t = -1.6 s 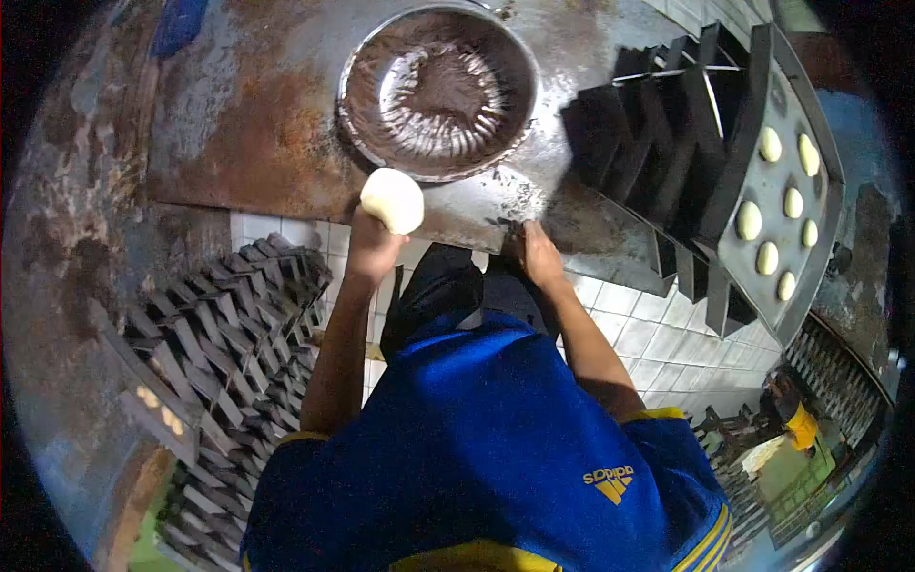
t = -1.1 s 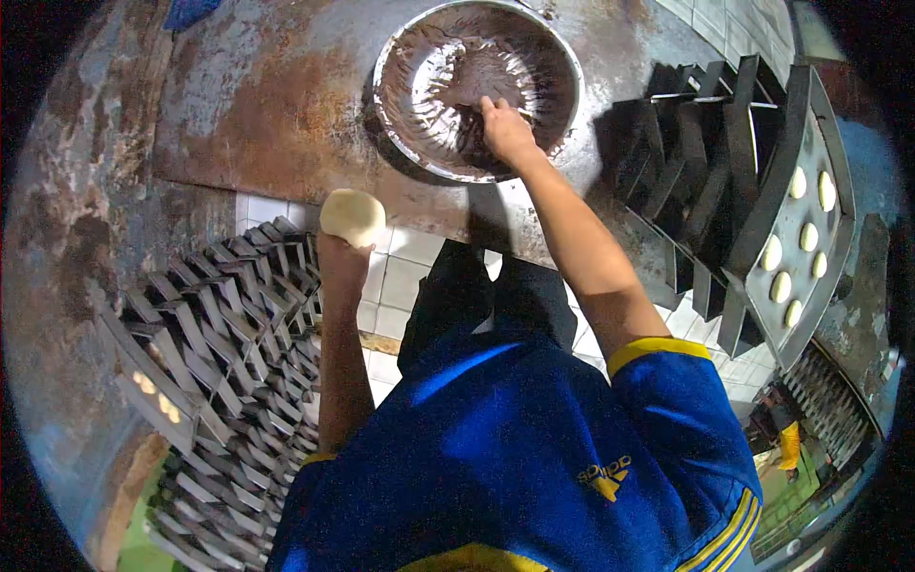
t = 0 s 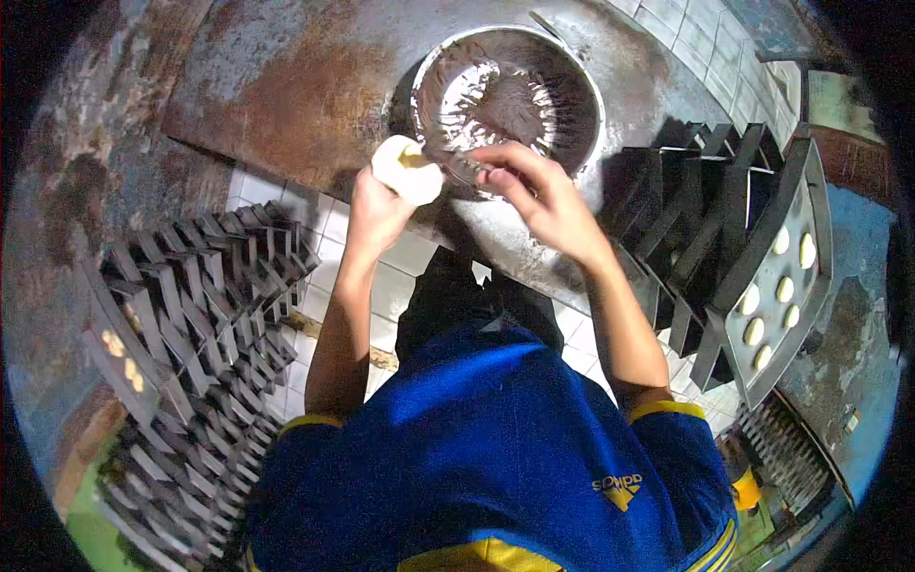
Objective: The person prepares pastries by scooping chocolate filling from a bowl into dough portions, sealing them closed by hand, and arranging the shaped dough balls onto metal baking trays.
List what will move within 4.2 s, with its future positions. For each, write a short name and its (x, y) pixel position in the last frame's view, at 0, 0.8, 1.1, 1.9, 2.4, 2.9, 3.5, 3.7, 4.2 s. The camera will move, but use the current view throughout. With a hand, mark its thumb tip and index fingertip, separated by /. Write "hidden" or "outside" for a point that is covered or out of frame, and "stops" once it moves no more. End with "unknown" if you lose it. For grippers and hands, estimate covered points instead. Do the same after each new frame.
pale dough ball: (406, 170) (484, 181) (525, 211) (577, 215) (604, 240) (717, 276) (750, 402) (752, 411) (821, 285)
metal spoon: (433, 159) (540, 256) (569, 286) (569, 286) (569, 286) hidden hidden hidden hidden
left hand: (437, 179)/(424, 163) (515, 220)/(517, 188) (539, 273)/(561, 236) (595, 268)/(616, 223) (657, 272)/(655, 252) (792, 406)/(805, 385) (781, 466)/(819, 456) (787, 465)/(822, 451) (835, 338)/(857, 327)
right hand: (494, 175)/(476, 160) (540, 256)/(568, 203) (552, 298)/(565, 223) (625, 305)/(640, 269) (631, 347)/(680, 280) (751, 386)/(770, 333) (778, 428)/(799, 400) (780, 423)/(792, 413) (833, 359)/(850, 340)

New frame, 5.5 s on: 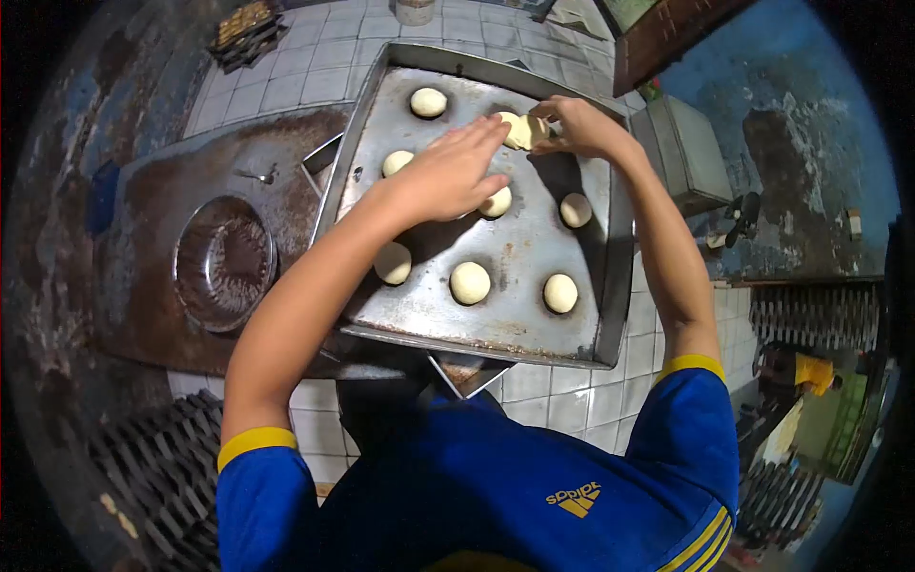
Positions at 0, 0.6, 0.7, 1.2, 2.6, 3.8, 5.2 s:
pale dough ball: (535, 132) (572, 212) (561, 218) (202, 275) (195, 350) (162, 341) (168, 346)
metal spoon: hidden hidden hidden hidden (220, 283) (172, 307) (256, 365)
left hand: (502, 178)/(502, 124) (513, 158)/(512, 121) (545, 154)/(539, 142) (117, 272)/(183, 284) (197, 357)/(195, 346) (163, 336)/(159, 334) (171, 378)/(177, 344)
right hand: (543, 152)/(536, 120) (584, 216)/(570, 204) (564, 266)/(551, 232) (167, 278)/(188, 270) (223, 287)/(221, 274) (170, 304)/(169, 303) (156, 371)/(152, 343)

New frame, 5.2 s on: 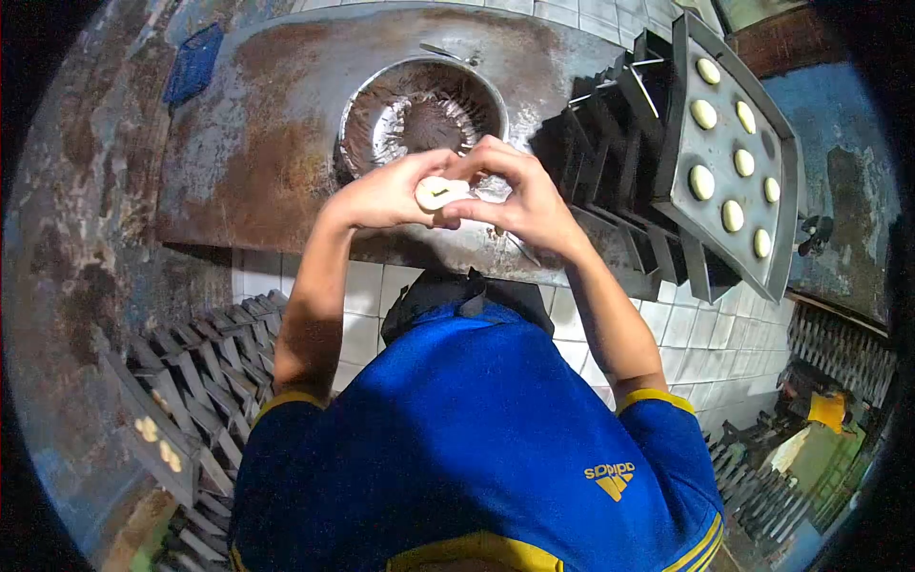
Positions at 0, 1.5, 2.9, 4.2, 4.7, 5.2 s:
pale dough ball: (440, 193) (549, 118) (787, 150) hidden (771, 142) (771, 142)
pale dough ball: (745, 116) (745, 116) (745, 116) (759, 124) (652, 108) (540, 116)
left hand: (451, 238)/(468, 192) (564, 118)/(531, 79) (786, 213)/(800, 165) (760, 154)/(749, 135) (658, 71)/(652, 102) (467, 58)/(513, 74)
right hand: (450, 220)/(451, 178) (573, 146)/(557, 113) (787, 154)/(786, 143) (776, 134)/(764, 123) (658, 108)/(660, 106) (555, 57)/(530, 82)

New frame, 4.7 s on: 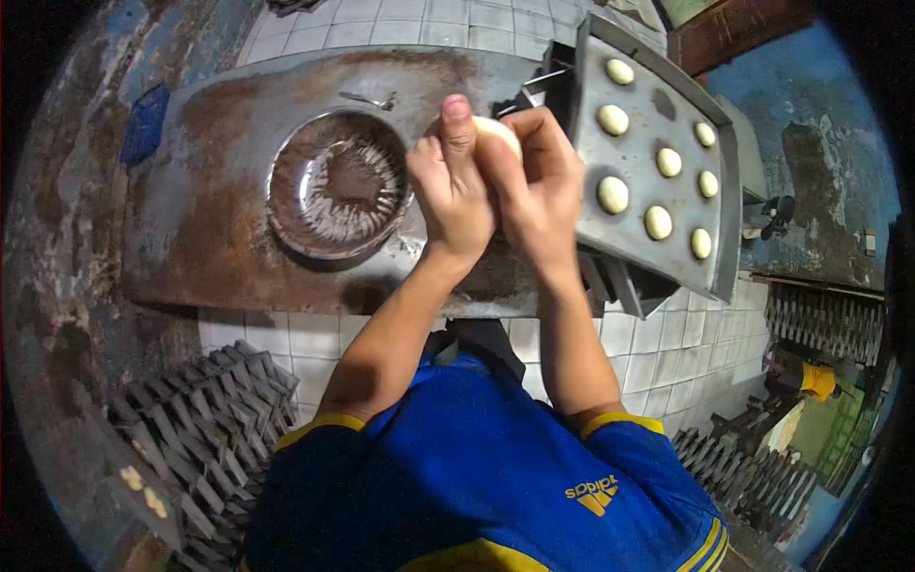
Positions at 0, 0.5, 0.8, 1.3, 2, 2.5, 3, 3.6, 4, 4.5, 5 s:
pale dough ball: (493, 139) (370, 177) (365, 230) (272, 270) (251, 268) (261, 224) (288, 227) (322, 259) (307, 259) (299, 233) (351, 206)
metal spoon: (432, 279) (432, 279) (432, 279) (373, 251) (307, 219) (255, 217) (426, 261) (379, 302) (379, 302) (379, 302) hidden
left hand: (455, 105)/(482, 134) (300, 140)/(349, 141) (388, 247)/(376, 212) (284, 283)/(271, 266) (265, 270)/(250, 260) (277, 225)/(267, 211) (300, 234)/(297, 222) (338, 284)/(344, 246) (314, 256)/(328, 235) (302, 225)/(309, 209) (382, 194)/(362, 167)
right hand: (479, 142)/(493, 136) (355, 125)/(351, 151) (390, 190)/(403, 192) (368, 231)/(367, 219) (325, 224)/(320, 219) (301, 234)/(265, 216) (435, 273)/(439, 273) (323, 275)/(318, 239) (299, 291)/(280, 217) (297, 245)/(292, 188) (375, 235)/(384, 201)

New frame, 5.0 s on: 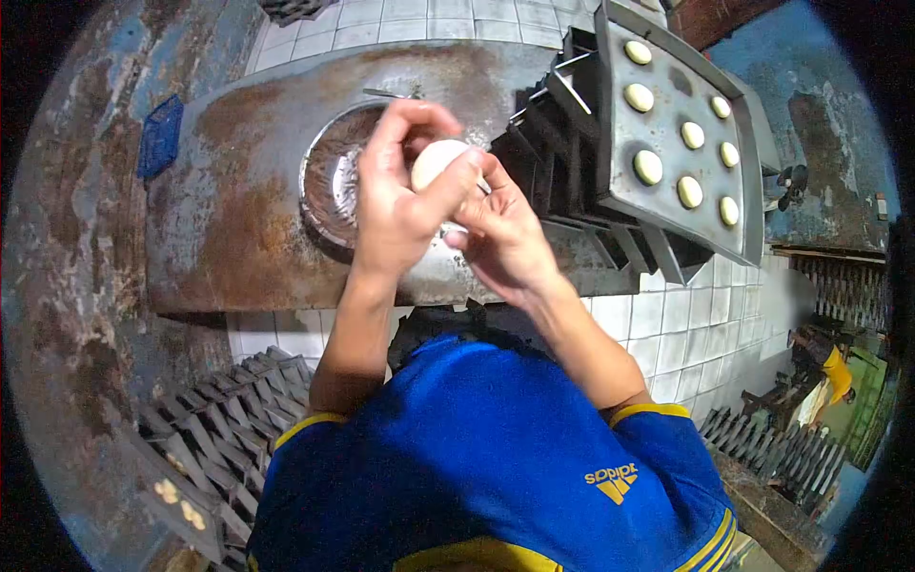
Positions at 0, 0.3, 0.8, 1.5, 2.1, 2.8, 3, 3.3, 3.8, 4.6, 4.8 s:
pale dough ball: (638, 51) (638, 51) (638, 51) (638, 51) (638, 51) (805, 196) (766, 221) (700, 202) (652, 168) hidden hidden
pale dough ball: (721, 107) (721, 107) (721, 107) (721, 107) (789, 173) (838, 245) (797, 261) (733, 231) (692, 195) hidden hidden
pale dough ball: (442, 166) (650, 181) (758, 155) (688, 86) (718, 89) (830, 227) (789, 244) (729, 219) (683, 183) hidden hidden
metal baking tray: (683, 136) (683, 136) (683, 136) (683, 136) (686, 140) (802, 268) (766, 280) (711, 250) (661, 208) (731, 253) (731, 253)
left hand: (474, 153)/(451, 129) (681, 204)/(672, 141) (752, 175)/(752, 123) (655, 112)/(624, 53) (620, 161)/(610, 153) (781, 316)/(769, 277) (733, 320)/(727, 308) (691, 301)/(684, 292) (628, 364)/(613, 362) (604, 240)/(596, 236) (656, 182)/(655, 171)
right hand: (461, 197)/(464, 167) (635, 191)/(622, 146) (769, 186)/(768, 152) (676, 92)/(672, 68) (757, 75)/(730, 56) (784, 340)/(783, 329) (761, 339)/(760, 329) (714, 288)/(712, 282) (661, 236)/(661, 241) (785, 209)/(776, 194) (735, 172)/(732, 147)

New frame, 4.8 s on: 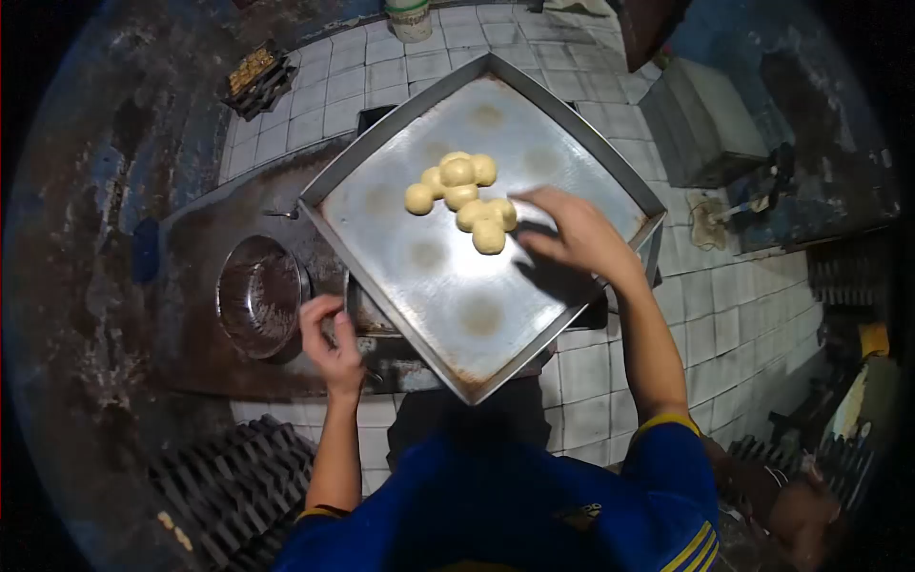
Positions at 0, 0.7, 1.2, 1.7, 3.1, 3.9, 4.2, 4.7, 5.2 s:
pale dough ball: (419, 199) (407, 201) (289, 312) (193, 324) (217, 363) (195, 346) (211, 344) (243, 376) (275, 402)
metal spoon: hidden hidden hidden (192, 398) (271, 314) (190, 344) (287, 346) hidden hidden
left hand: (342, 314)/(337, 303) (298, 307)/(294, 287) (235, 308)/(275, 312) (158, 309)/(167, 315) (221, 365)/(211, 354) (193, 348)/(188, 340) (209, 349)/(209, 340) (245, 399)/(253, 378) (274, 397)/(283, 388)
right hand: (528, 236)/(520, 195) (409, 204)/(404, 196) (267, 354)/(274, 323) (166, 310)/(172, 308) (274, 318)/(276, 308) (203, 354)/(182, 344) (286, 359)/(286, 352) (232, 402)/(218, 367) (263, 438)/(244, 396)

